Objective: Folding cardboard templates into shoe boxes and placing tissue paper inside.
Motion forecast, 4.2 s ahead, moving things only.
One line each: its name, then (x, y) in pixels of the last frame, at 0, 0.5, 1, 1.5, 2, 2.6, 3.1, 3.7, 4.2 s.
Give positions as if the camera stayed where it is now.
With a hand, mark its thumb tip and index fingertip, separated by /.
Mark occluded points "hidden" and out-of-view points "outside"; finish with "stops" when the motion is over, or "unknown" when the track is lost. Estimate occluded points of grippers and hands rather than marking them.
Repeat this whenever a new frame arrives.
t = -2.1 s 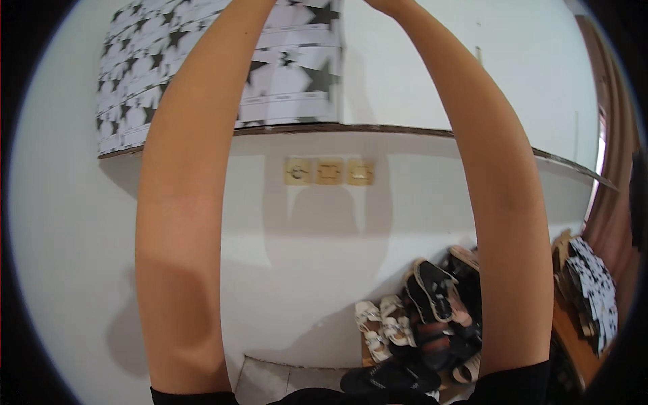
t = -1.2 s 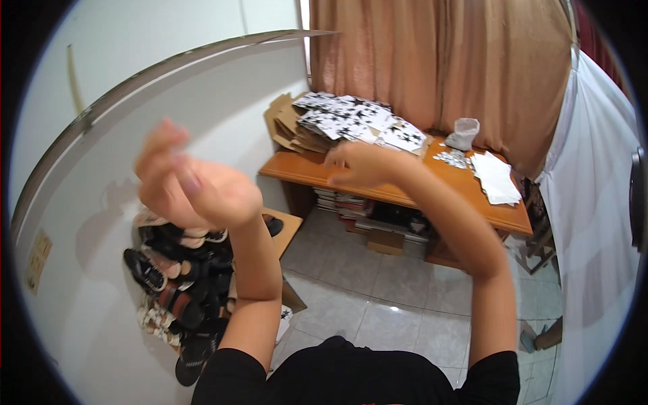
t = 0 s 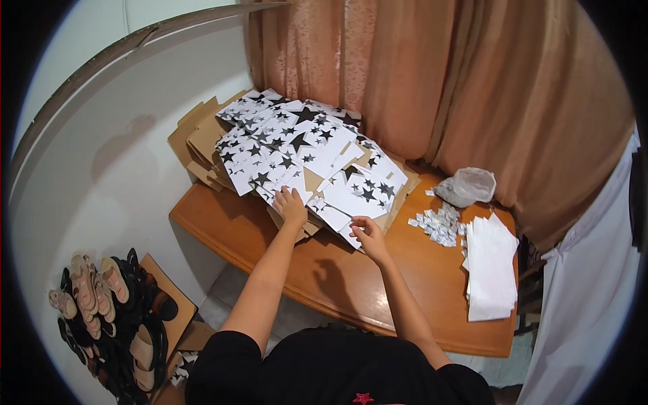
star-patterned cardboard shoe box: (302, 157) (302, 153) (324, 173) (394, 222) (412, 279) (414, 284) (420, 285) (415, 291) (415, 289)
left hand: (306, 207)/(292, 189) (275, 165)/(276, 169) (255, 163)/(269, 158) (317, 177)/(331, 178) (330, 247)/(332, 238) (332, 265)/(337, 260) (384, 294)/(361, 256) (381, 322)/(376, 268) (384, 314)/(363, 261)
right hand: (352, 228)/(352, 219) (348, 209)/(349, 201) (370, 226)/(404, 222) (435, 286)/(436, 286) (468, 300)/(474, 286) (459, 294)/(464, 281) (449, 297)/(461, 289) (450, 300)/(465, 281) (446, 304)/(455, 285)

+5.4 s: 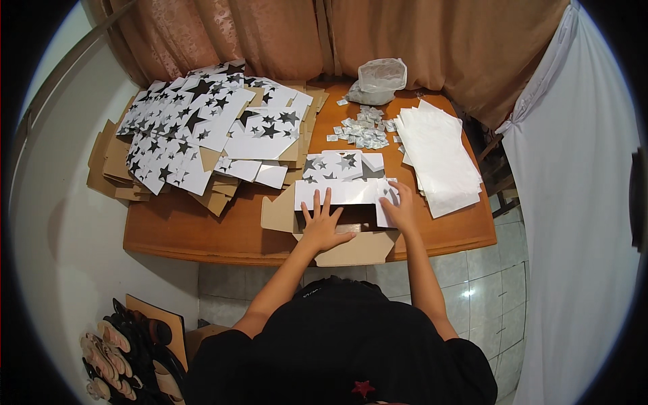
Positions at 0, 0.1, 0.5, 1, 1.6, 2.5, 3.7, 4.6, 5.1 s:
star-patterned cardboard shoe box: (344, 206) (344, 206) (343, 205) (343, 207) (343, 207) (346, 201) (365, 193) (340, 178) (349, 178)
left hand: (353, 238)/(341, 208) (354, 236)/(339, 206) (346, 230)/(335, 202) (306, 212)/(296, 193) (334, 240)/(326, 217) (325, 205)/(304, 184) (332, 215)/(313, 193) (381, 232)/(388, 224) (303, 186)/(294, 171)
right hand: (382, 201)/(391, 183) (376, 201)/(389, 179) (371, 206)/(389, 180) (367, 207)/(387, 180) (365, 204)/(386, 180) (369, 201)/(387, 179) (407, 196)/(426, 185) (385, 190)/(382, 193) (390, 187)/(402, 176)

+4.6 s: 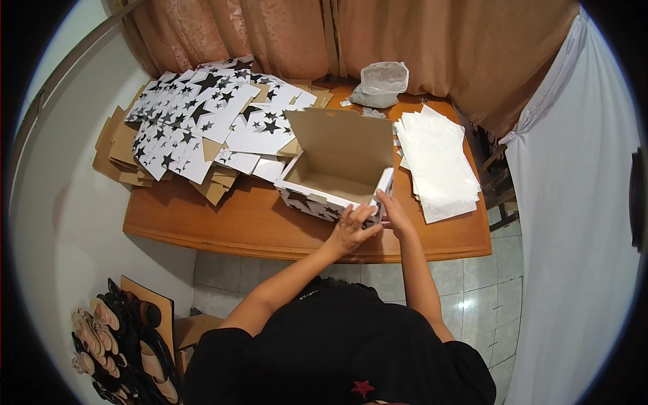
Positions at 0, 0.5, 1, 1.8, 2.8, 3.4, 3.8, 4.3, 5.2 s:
white tissue paper sheet: hidden hidden hidden (438, 165) (424, 164) (346, 171) (347, 181) (347, 182) (343, 177)
left hand: (372, 233)/(380, 225) (299, 182)/(292, 167) (299, 204)/(293, 184) (410, 201)/(410, 183) (402, 155)/(410, 152) (323, 185)/(324, 167) (320, 200)/(329, 179) (346, 206)/(338, 199) (363, 214)/(352, 218)
right hand: (379, 191)/(378, 195) (386, 190)/(399, 179) (375, 184)/(391, 168) (422, 217)/(433, 205) (430, 204)/(428, 196) (338, 222)/(342, 217) (360, 183)/(364, 172) (358, 181)/(355, 168) (361, 168)/(363, 154)

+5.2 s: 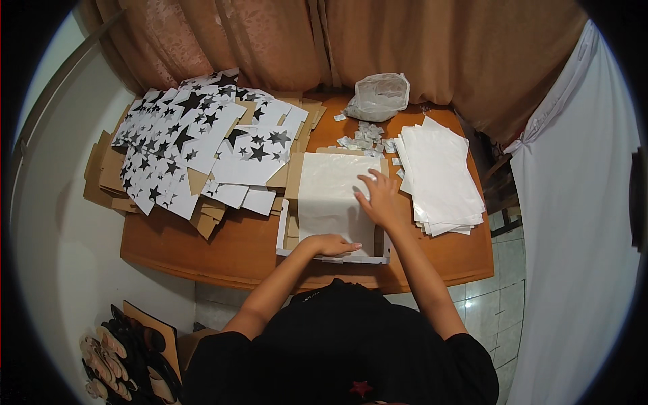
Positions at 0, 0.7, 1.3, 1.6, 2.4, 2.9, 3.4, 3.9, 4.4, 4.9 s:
white tissue paper sheet: (337, 206) (340, 218) (343, 210) (339, 210) (344, 200) (340, 207) (341, 221) (340, 223) (338, 234) (342, 232)
small silica gel packet: hidden (380, 153) (380, 152) (351, 201) (342, 242) (342, 242) hidden hidden hidden hidden
left hand: (360, 247)/(349, 246) (370, 184)/(363, 177) (343, 170)/(339, 156) (317, 170)/(304, 154) (318, 165)/(317, 161) (305, 181)/(304, 177) (292, 224)/(298, 223) (333, 220)/(331, 200) (331, 235)/(334, 216) (321, 228)/(324, 213)
right hand: (356, 196)/(359, 180) (380, 163)/(377, 154) (381, 151)/(381, 146) (358, 200)/(352, 192) (378, 182)/(395, 174) (381, 181)/(385, 175) (388, 222)/(384, 225) (366, 208)/(368, 200) (358, 232)/(361, 220) (379, 219)/(377, 215)

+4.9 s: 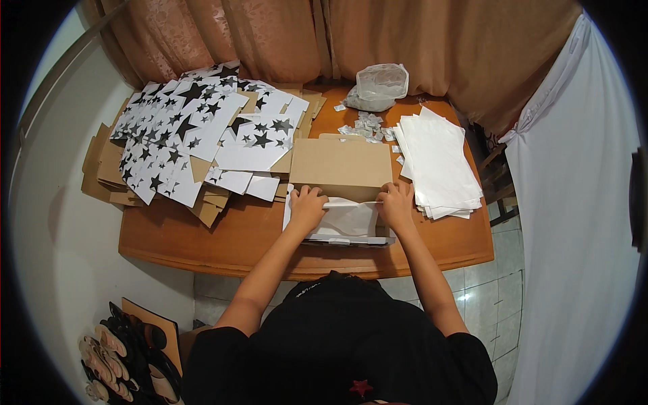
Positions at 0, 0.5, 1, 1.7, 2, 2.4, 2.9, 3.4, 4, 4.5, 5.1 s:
left hand: (324, 213)/(327, 199) (297, 197)/(312, 188) (302, 187)/(312, 187) (297, 186)/(304, 183) (324, 202)/(331, 199) (297, 197)/(292, 174) (300, 222)/(287, 211) (333, 246)/(328, 229) (328, 251)/(336, 234) (328, 250)/(337, 234) (338, 233)/(336, 230)
right hand: (381, 203)/(380, 199) (389, 196)/(383, 189) (380, 203)/(376, 197) (383, 204)/(382, 200) (380, 198)/(376, 191) (389, 183)/(400, 177) (399, 196)/(398, 187) (370, 230)/(379, 211) (366, 228)/(368, 214) (364, 230)/(367, 216) (348, 231)/(351, 230)

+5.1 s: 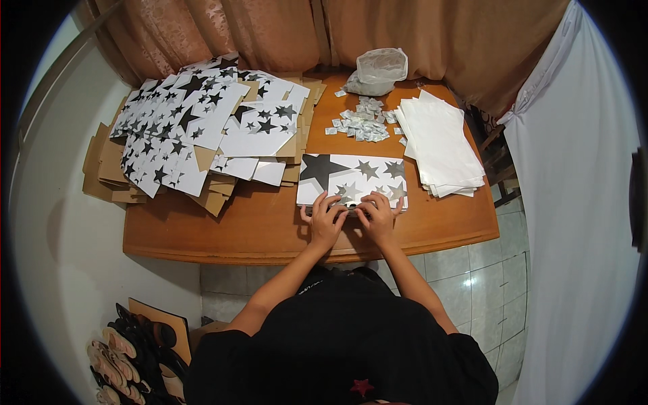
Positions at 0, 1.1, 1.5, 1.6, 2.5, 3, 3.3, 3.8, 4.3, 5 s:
star-patterned cardboard shoe box: (352, 183) (349, 182) (346, 196) (348, 195) outside hidden hidden hidden hidden hidden
left hand: (346, 214)/(344, 210) (343, 213)/(336, 200) (360, 230)/(342, 226) (363, 232)/(347, 232) outside unknown
right hand: (356, 210)/(359, 209) (363, 189)/(366, 180) (382, 180)/(380, 170) (383, 189)/(377, 178) outside unknown

